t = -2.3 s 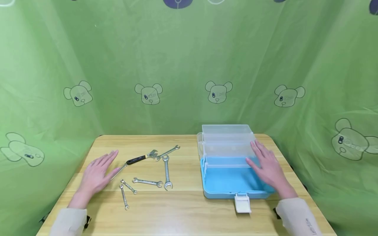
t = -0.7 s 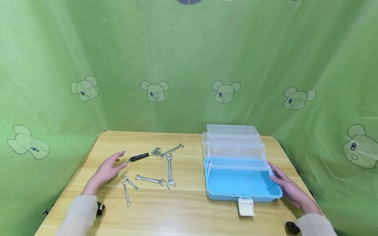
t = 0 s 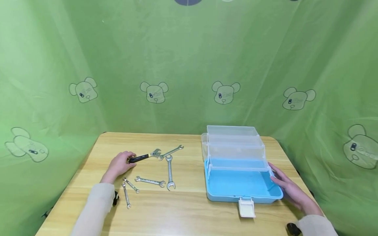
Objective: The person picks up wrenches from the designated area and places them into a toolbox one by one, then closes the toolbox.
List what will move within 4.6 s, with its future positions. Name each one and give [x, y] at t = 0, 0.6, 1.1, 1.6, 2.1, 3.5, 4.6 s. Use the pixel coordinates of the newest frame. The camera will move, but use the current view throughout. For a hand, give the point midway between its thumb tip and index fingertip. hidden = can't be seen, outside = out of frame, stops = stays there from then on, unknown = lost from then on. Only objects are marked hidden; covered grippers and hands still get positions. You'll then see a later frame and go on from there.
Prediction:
black-handled adjustable wrench: [145, 156] [145, 156] [145, 155] [145, 154] [146, 150] [186, 153] [215, 157]
left hand: [146, 159] [147, 159] [148, 156] [147, 155] [146, 152] [184, 154] [217, 155]

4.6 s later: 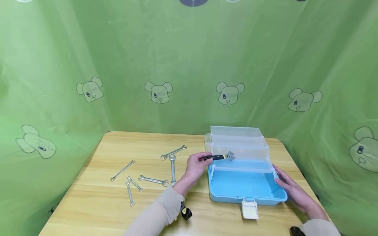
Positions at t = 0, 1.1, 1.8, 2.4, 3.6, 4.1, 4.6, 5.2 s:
black-handled adjustable wrench: [219, 157] [228, 154] [232, 153] stops
left hand: [221, 156] [229, 155] [230, 154] [229, 154] [179, 152] [175, 154] [175, 156] [177, 156]

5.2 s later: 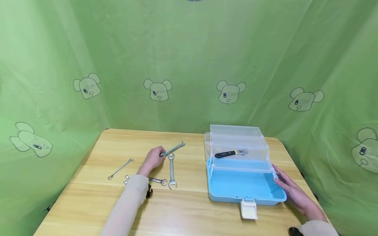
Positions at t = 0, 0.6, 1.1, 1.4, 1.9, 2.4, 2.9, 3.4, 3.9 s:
medium silver open-end wrench: [172, 149] [171, 148] [170, 148] [169, 148] [171, 146] [171, 147] [173, 151] [201, 155] [218, 157]
left hand: [176, 155] [175, 150] [175, 149] [173, 149] [173, 148] [170, 151] [171, 155] [197, 157] [215, 159]

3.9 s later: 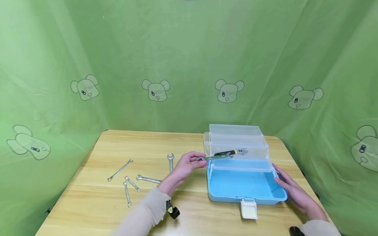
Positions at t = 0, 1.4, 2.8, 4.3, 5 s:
medium silver open-end wrench: [217, 157] [229, 158] [233, 158] stops
left hand: [214, 159] [229, 159] [229, 160] [182, 155] [180, 160]

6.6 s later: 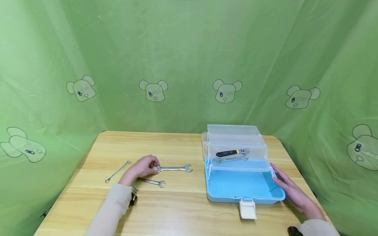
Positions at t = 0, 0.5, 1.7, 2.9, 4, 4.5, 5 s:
large silver open-end wrench: [174, 168] [173, 171] [176, 166] [184, 155] [220, 160] [225, 162] [228, 162]
left hand: [168, 169] [168, 173] [175, 163] [180, 156] [215, 158] [222, 159] [226, 160]

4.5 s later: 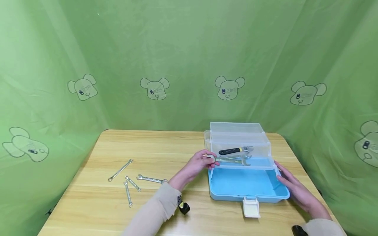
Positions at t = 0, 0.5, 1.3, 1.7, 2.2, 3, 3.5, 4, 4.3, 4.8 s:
large silver open-end wrench: [228, 160] [231, 160] [235, 161] [240, 162] [243, 162] stops
left hand: [224, 157] [228, 158] [232, 159] [234, 161] [236, 160] [235, 160] [226, 161] [181, 166] [147, 164] [125, 172]

